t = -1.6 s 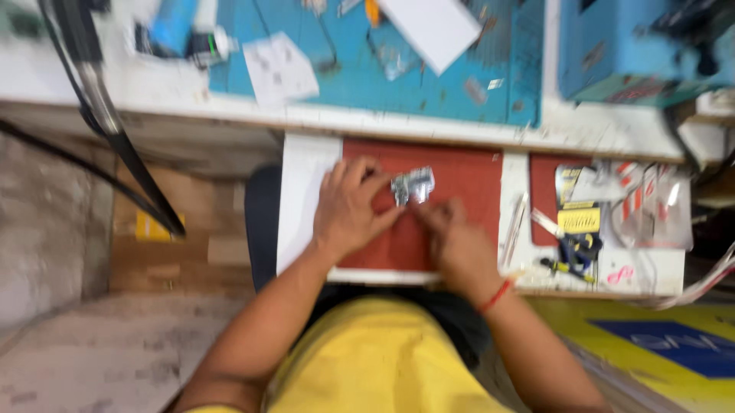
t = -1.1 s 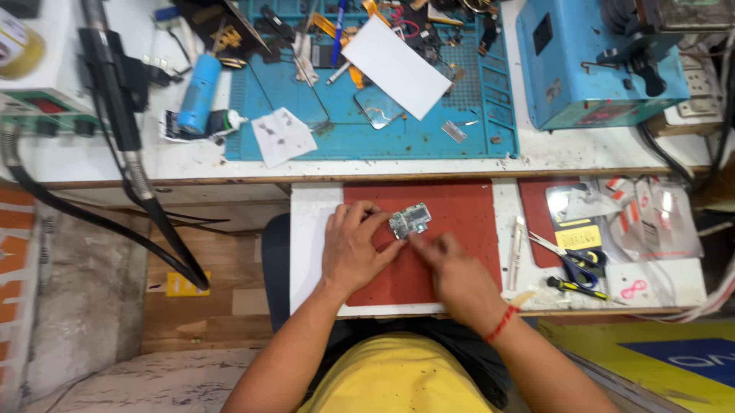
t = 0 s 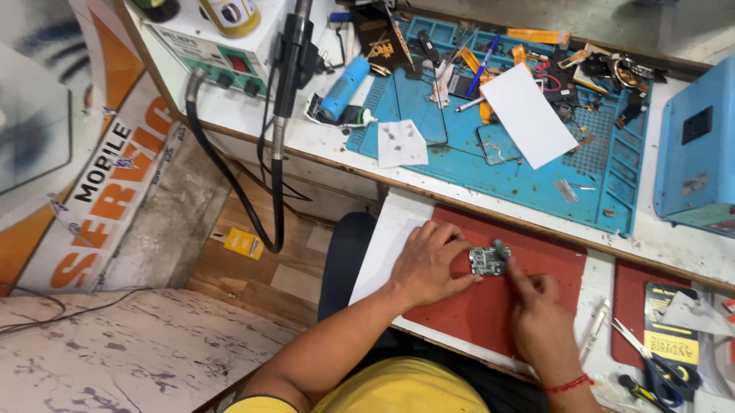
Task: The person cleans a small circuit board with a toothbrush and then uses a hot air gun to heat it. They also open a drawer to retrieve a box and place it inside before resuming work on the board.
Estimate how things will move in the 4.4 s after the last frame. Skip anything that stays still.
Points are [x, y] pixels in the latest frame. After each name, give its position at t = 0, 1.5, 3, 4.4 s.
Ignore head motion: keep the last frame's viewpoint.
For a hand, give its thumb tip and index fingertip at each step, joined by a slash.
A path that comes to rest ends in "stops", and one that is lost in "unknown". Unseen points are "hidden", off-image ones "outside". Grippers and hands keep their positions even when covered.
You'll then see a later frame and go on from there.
purple and teal toothbrush: [504, 254] [507, 259] [489, 278] [499, 278]

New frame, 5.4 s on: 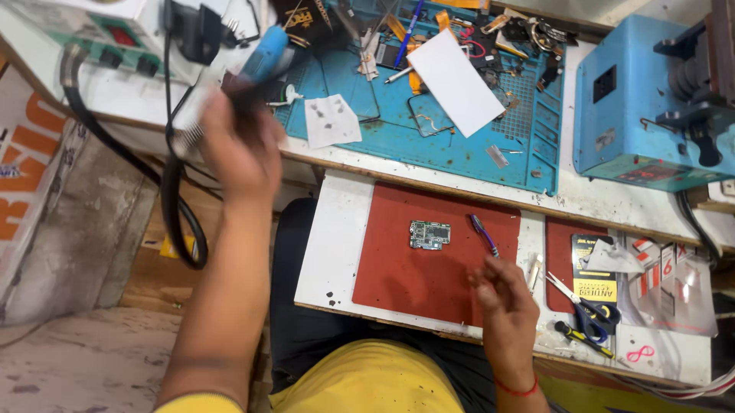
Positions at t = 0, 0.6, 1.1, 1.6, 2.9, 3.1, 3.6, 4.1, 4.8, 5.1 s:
purple and teal toothbrush: [488, 242] [533, 265] [533, 265] [533, 265] [533, 265] [533, 265] hidden hidden hidden hidden
black hot air gun with hose: [253, 94] [375, 250] [360, 213] [361, 217] [360, 214] [359, 215] [360, 218] [360, 219] [359, 211] [368, 217]
left hand: [209, 94]/[241, 87] [420, 246]/[428, 228] [391, 204]/[404, 209] [389, 203]/[400, 208] [391, 203]/[401, 204] [393, 204]/[402, 207] [395, 209]/[402, 213] [392, 205]/[404, 209] [397, 202]/[406, 205] [398, 204]/[407, 206]
right hand: [479, 287]/[489, 258] [412, 273]/[446, 234] [463, 254]/[462, 214] [452, 250]/[448, 217] [454, 249]/[453, 216] [457, 246]/[453, 218] [453, 246]/[452, 224] [454, 242]/[450, 219] stops

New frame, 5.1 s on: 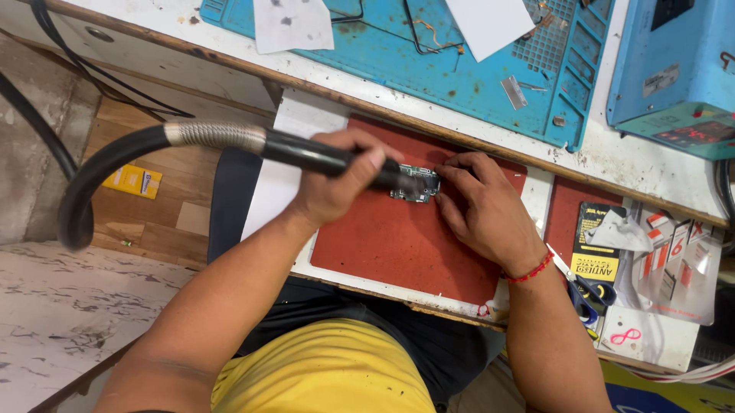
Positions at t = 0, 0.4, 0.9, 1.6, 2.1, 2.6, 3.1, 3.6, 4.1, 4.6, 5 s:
black hot air gun with hose: [333, 159] [324, 149] [333, 162] [320, 155] [326, 158] [328, 157] [334, 172] [326, 167] [320, 150] [326, 158] [319, 151]

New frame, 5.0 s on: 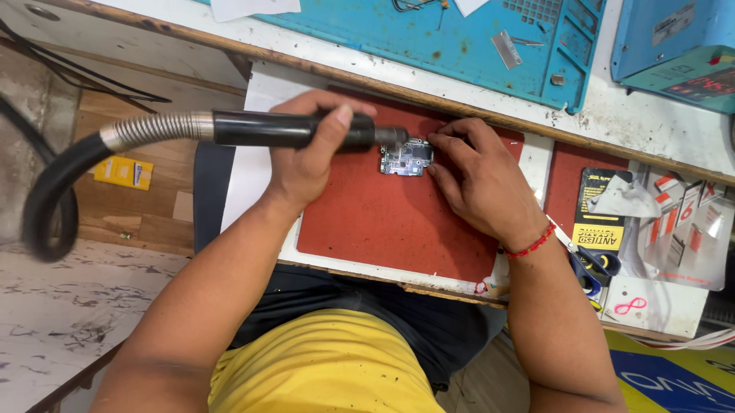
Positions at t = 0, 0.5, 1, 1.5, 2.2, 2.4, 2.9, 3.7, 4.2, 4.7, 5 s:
black hot air gun with hose: [296, 130] [302, 142] [303, 143] [298, 125] [310, 136] [307, 133] [311, 150] [301, 133] [312, 147] [307, 153] [309, 147]
left hand: [349, 119]/[366, 120] [350, 123]/[363, 127] [354, 129]/[366, 126] [351, 111]/[366, 116] [362, 126]/[371, 123] [357, 124]/[369, 122] [356, 127]/[367, 129] [356, 126]/[366, 124] [359, 139]/[372, 141] [357, 132]/[367, 133] [360, 140]/[372, 133]

